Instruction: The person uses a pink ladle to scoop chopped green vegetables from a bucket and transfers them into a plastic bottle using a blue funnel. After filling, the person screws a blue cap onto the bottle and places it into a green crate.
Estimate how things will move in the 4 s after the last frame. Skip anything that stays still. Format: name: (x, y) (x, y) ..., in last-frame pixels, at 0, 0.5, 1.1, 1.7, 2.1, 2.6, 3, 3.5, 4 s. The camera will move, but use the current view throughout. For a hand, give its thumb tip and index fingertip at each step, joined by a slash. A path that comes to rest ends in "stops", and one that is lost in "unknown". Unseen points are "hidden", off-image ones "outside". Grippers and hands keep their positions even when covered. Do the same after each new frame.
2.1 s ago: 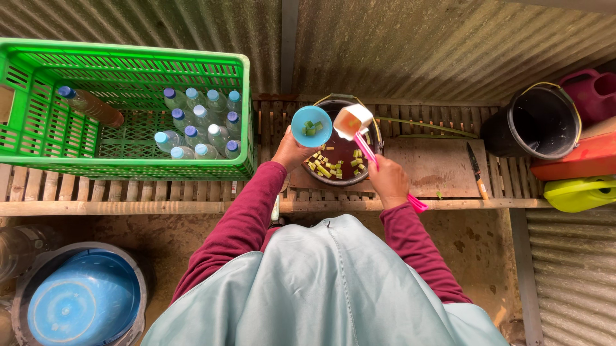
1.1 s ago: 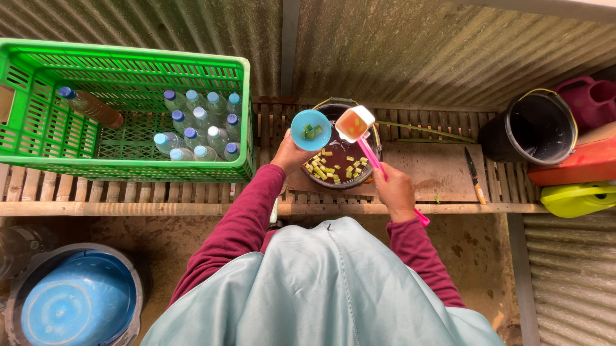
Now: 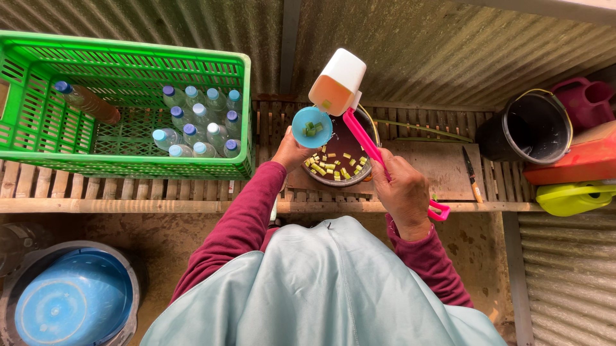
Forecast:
white ladle with pink handle: (349, 117) (348, 118) (350, 148) (336, 152) (333, 155) (329, 157) (336, 145) stops
blue funnel: (312, 127) (311, 127) (305, 131) (303, 135) (304, 137) (306, 136) (308, 134) (338, 110) (335, 154)
right hand: (373, 159)/(377, 147) (371, 163)/(376, 150) (362, 169)/(362, 164) (342, 172)/(345, 169) (336, 170)/(337, 167) (327, 174)/(331, 170) (338, 129)/(341, 119) (356, 122)/(358, 119) (347, 151)/(349, 149)

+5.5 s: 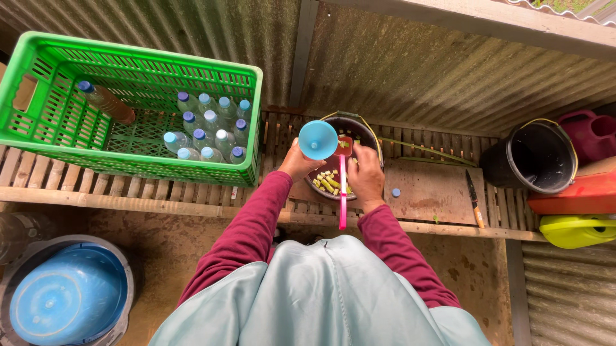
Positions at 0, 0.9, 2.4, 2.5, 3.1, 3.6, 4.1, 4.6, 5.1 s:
white ladle with pink handle: (343, 161) (350, 169) (355, 176) (366, 167) (368, 132) (359, 135) stops
right hand: (350, 159)/(354, 144) (365, 193)/(366, 186) (371, 201)/(371, 194) (381, 196)/(380, 187) (388, 184)/(391, 166) (381, 188)/(386, 169) stops

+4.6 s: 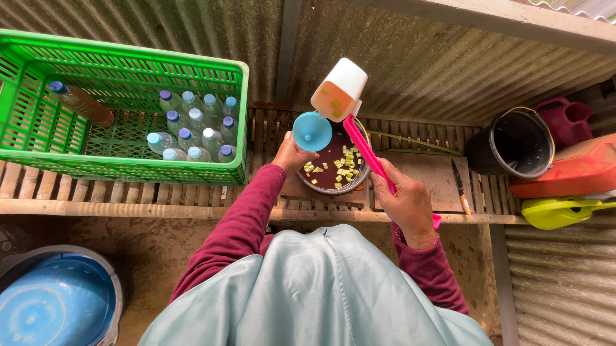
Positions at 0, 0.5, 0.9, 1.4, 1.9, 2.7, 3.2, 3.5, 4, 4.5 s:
white ladle with pink handle: (349, 124) (348, 123) (349, 124) (351, 124) (348, 126) (342, 132) (355, 137) (342, 157) (339, 163) (354, 143)
right hand: (374, 175)/(377, 155) (373, 174)/(376, 156) (373, 174)/(377, 157) (375, 175)/(379, 157) (373, 176)/(376, 159) (370, 180)/(374, 161) (372, 171)/(372, 161) (353, 181)/(355, 175) (348, 185)/(352, 183) (372, 179)/(372, 168)

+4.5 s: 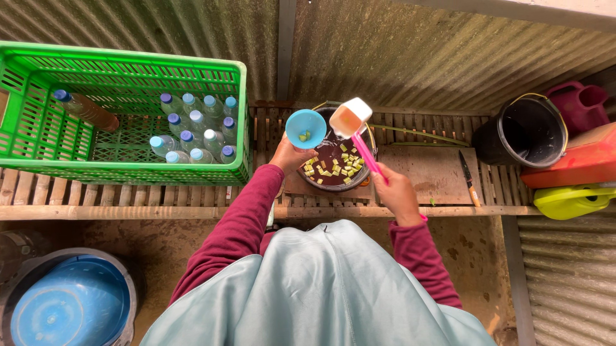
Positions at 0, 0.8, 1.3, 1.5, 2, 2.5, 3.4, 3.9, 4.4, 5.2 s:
white ladle with pink handle: (356, 138) (350, 126) (344, 124) (343, 124) (344, 125) (342, 126) (344, 122) (344, 151) (341, 174) (362, 120)
right hand: (375, 173)/(375, 163) (376, 175)/(379, 157) (372, 175)/(374, 155) (372, 175)/(375, 156) (372, 176)/(374, 156) (372, 177)/(376, 156) (373, 173)/(376, 154) (359, 175)/(360, 168) (356, 196)/(360, 193) (387, 167)/(389, 151)

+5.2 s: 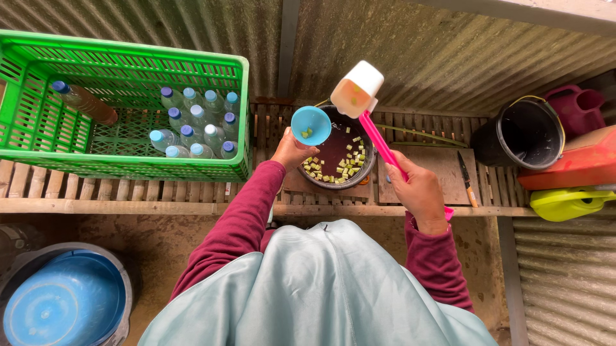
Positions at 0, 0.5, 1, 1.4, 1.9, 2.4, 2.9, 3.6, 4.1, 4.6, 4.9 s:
white ladle with pink handle: (365, 118) (345, 120) (342, 123) (343, 122) (342, 123) (343, 124) (342, 124) (352, 160) (350, 172) (360, 143) (360, 119)
right hand: (389, 165)/(391, 150) (373, 169)/(376, 150) (371, 171)/(375, 152) (371, 171)/(375, 151) (371, 173)/(375, 154) (373, 174)/(376, 154) (372, 173)/(375, 155) (370, 184)/(370, 179) (366, 195)/(367, 190) (378, 175)/(379, 165) (386, 165)/(389, 149)

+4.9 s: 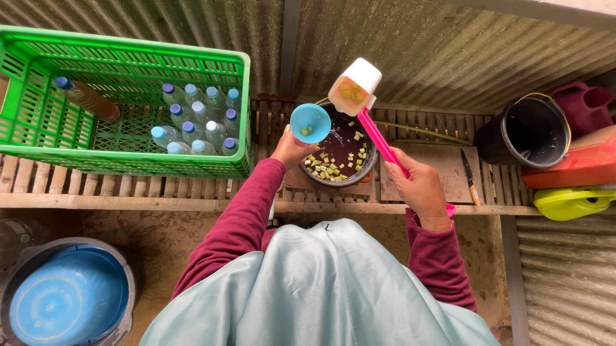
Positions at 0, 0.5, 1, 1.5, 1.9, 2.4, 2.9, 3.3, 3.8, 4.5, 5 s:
white ladle with pink handle: (363, 116) (340, 118) (341, 121) (340, 122) (341, 122) (341, 123) (360, 114) (348, 154) (349, 162) (364, 126) (345, 125)
right hand: (388, 163)/(391, 147) (371, 168)/(373, 147) (371, 170)/(374, 150) (372, 171)/(374, 151) (372, 172)/(375, 151) (372, 174)/(375, 153) (382, 164)/(385, 148) (362, 180)/(366, 175) (362, 186)/(365, 183) (384, 170)/(387, 156) (373, 176)/(376, 156)

